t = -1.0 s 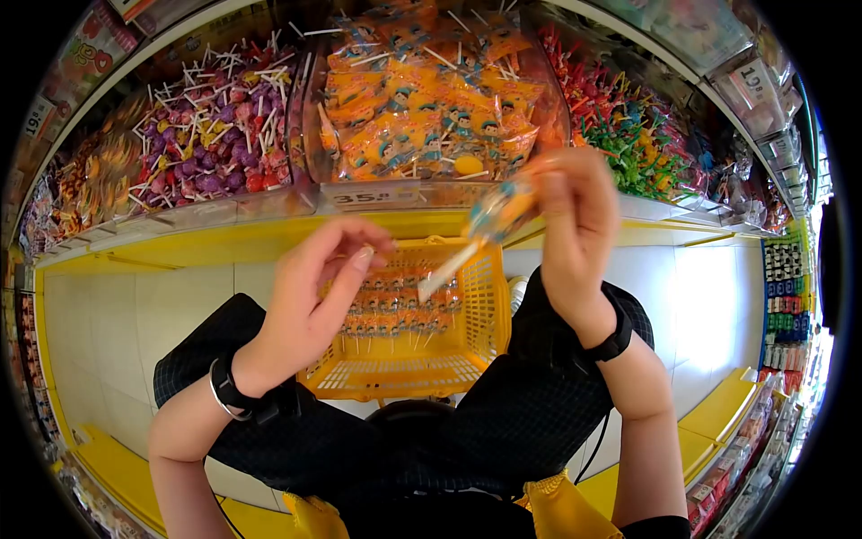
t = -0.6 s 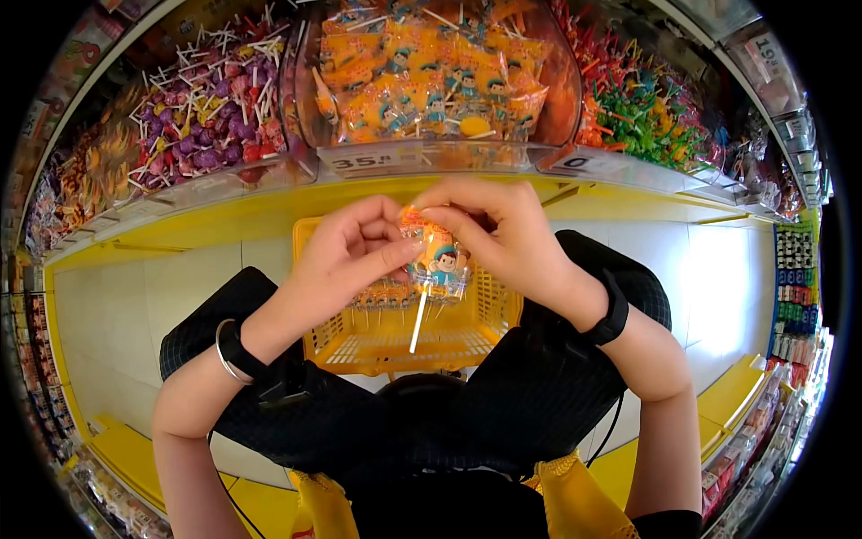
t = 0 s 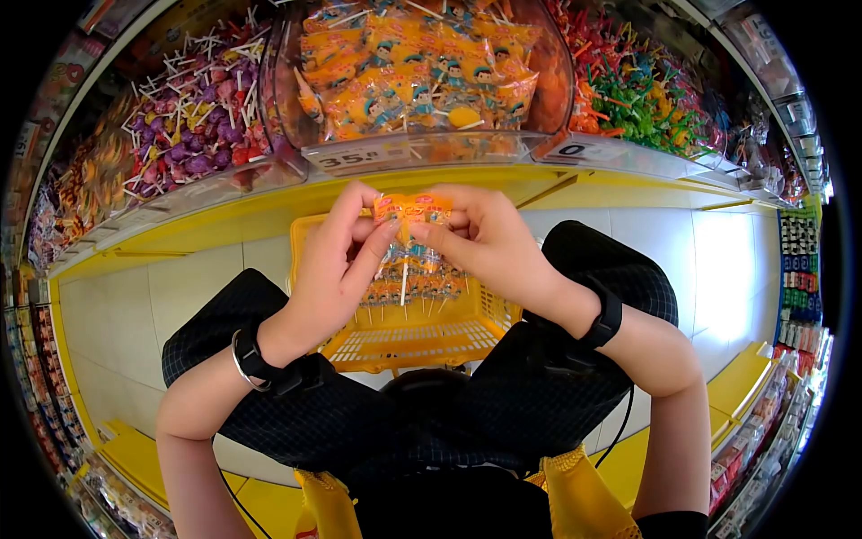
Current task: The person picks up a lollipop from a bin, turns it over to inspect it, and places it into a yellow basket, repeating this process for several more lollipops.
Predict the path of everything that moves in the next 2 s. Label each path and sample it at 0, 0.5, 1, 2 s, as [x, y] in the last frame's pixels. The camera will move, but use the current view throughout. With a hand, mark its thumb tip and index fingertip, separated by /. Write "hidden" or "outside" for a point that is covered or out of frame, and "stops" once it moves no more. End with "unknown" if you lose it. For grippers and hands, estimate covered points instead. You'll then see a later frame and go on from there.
right hand: [413, 227]/[409, 214] [414, 235]/[409, 226] [411, 237]/[408, 200] [429, 243]/[420, 205]

